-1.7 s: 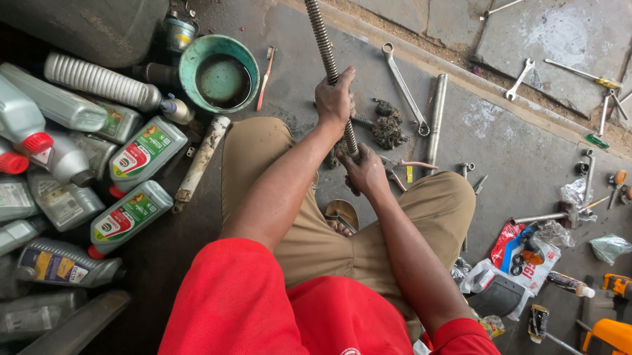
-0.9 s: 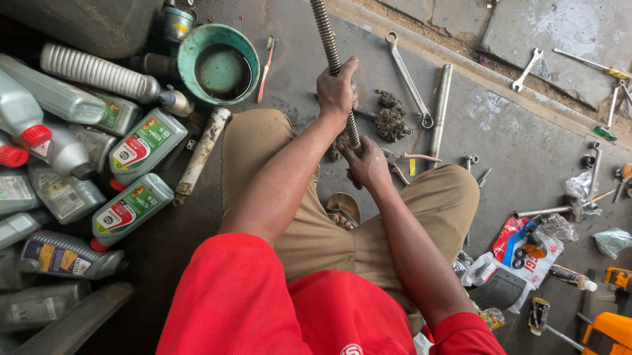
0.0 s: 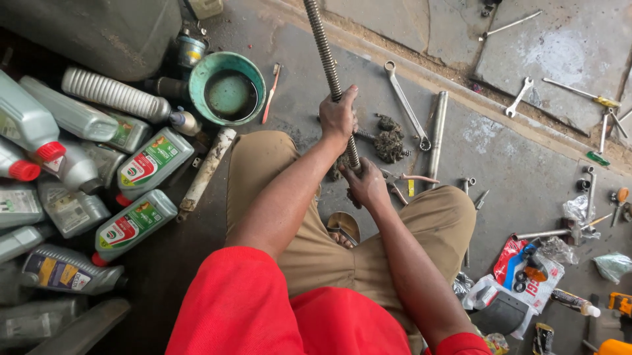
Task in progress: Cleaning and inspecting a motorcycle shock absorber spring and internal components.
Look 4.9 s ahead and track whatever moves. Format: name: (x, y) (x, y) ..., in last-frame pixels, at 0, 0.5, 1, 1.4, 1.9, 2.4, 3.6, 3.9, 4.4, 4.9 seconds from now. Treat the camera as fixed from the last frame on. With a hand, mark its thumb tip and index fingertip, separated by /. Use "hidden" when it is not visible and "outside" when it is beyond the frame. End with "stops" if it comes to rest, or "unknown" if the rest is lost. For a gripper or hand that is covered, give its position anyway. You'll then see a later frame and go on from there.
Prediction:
dirty dark cleaning rag: (354, 198) (361, 192) (358, 196) (361, 180) (364, 181) (364, 182) (362, 186) stops
right hand: (339, 165)/(352, 169) (344, 171)/(361, 167) (341, 180)/(356, 167) (360, 167)/(363, 148) (367, 161)/(376, 147) (364, 163)/(373, 149) (359, 167)/(368, 153) stops

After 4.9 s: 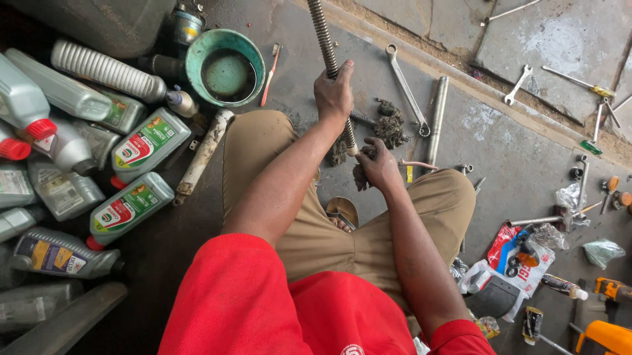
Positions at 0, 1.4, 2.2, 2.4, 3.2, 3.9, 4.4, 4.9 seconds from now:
dirty dark cleaning rag: (361, 175) (382, 157) (379, 166) (382, 159) (369, 182) (369, 182) (368, 183) (385, 150)
right hand: (359, 155)/(368, 141) (391, 141)/(396, 121) (377, 147)/(392, 120) (379, 146)/(399, 117) (360, 162)/(369, 142) (360, 163)/(369, 143) (360, 162)/(369, 143) (395, 140)/(391, 116)

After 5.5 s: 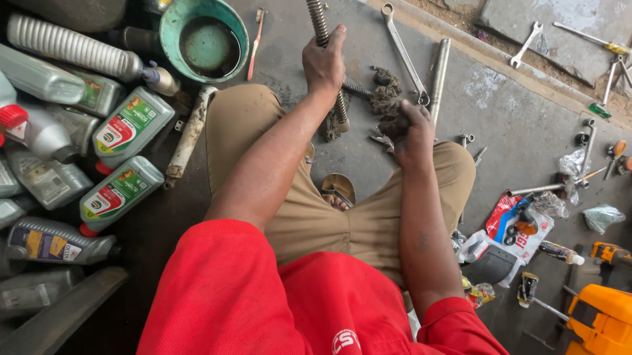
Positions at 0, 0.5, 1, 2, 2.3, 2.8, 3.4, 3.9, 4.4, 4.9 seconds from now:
dirty dark cleaning rag: (392, 121) (366, 139) (365, 155) (379, 160) (381, 172) (365, 166) (353, 170) (347, 168) (341, 174) (345, 172)
left hand: (341, 28)/(337, 51) (337, 28)/(335, 54) (331, 29)/(332, 53) (334, 26)/(333, 51) (334, 26)/(334, 51) (335, 29)/(333, 54) (338, 33)/(334, 48) (349, 37)/(344, 51) (350, 40)/(340, 59) (355, 40)/(345, 59)
right hand: (411, 103)/(410, 101) (375, 124)/(373, 116) (359, 126)/(371, 114) (367, 121)/(384, 101) (362, 131)/(375, 100) (348, 127)/(358, 110) (331, 134)/(349, 123) (326, 128)/(345, 135) (326, 136)/(332, 145) (329, 141)/(333, 149)

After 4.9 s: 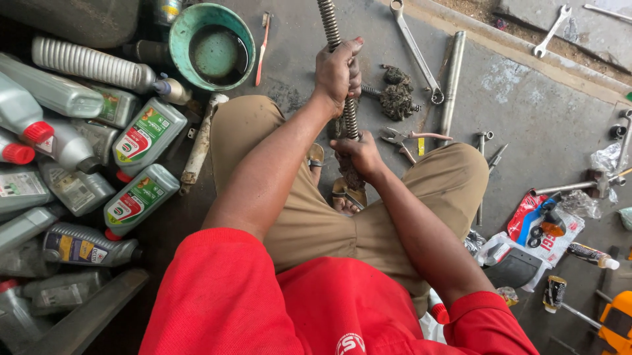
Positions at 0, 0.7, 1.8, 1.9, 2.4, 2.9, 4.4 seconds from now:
long metal coil spring: (334, 43) (324, 42) (326, 40) (327, 41) (326, 41) (327, 42) (319, 44)
dirty dark cleaning rag: (352, 173) (393, 163) (382, 140) (390, 141) (395, 137) (405, 136) (373, 113)
left hand: (357, 37)/(347, 58) (344, 33)/(342, 55) (345, 33)/(342, 56) (344, 33)/(342, 55) (343, 33)/(341, 55) (343, 33)/(341, 55) (337, 33)/(339, 49)
right hand: (334, 142)/(340, 149) (367, 135)/(368, 119) (384, 102)/(422, 76) (400, 98)/(427, 76) (429, 91)/(391, 87) (458, 95)/(415, 78) (366, 122)/(378, 99)

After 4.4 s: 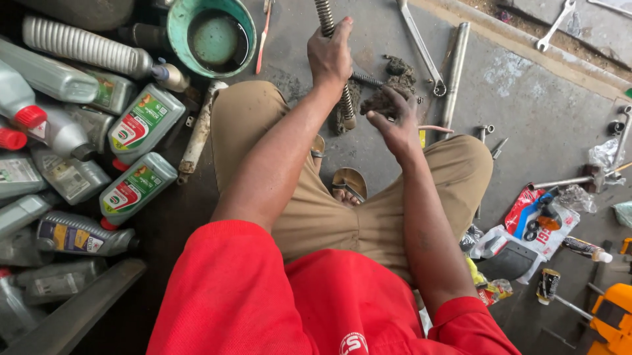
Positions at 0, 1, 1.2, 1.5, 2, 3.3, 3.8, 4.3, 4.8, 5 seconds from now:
dirty dark cleaning rag: (380, 105) (346, 150) (344, 148) (347, 151) (369, 107) (383, 121) (378, 110) (383, 113) (373, 131) (368, 134)
left hand: (348, 19)/(348, 35) (363, 29)/(356, 47) (360, 26)/(354, 42) (363, 28)/(358, 41) (362, 24)/(357, 39) (360, 26)/(357, 39) (359, 23)/(356, 38) stops
right hand: (373, 112)/(385, 90) (332, 121)/(339, 132) (333, 129)/(343, 138) (340, 142)/(349, 132) (359, 115)/(381, 82) (385, 104)/(389, 94) (386, 111)/(394, 93) (386, 104)/(397, 110) (386, 117)/(382, 106) (372, 117)/(367, 111)

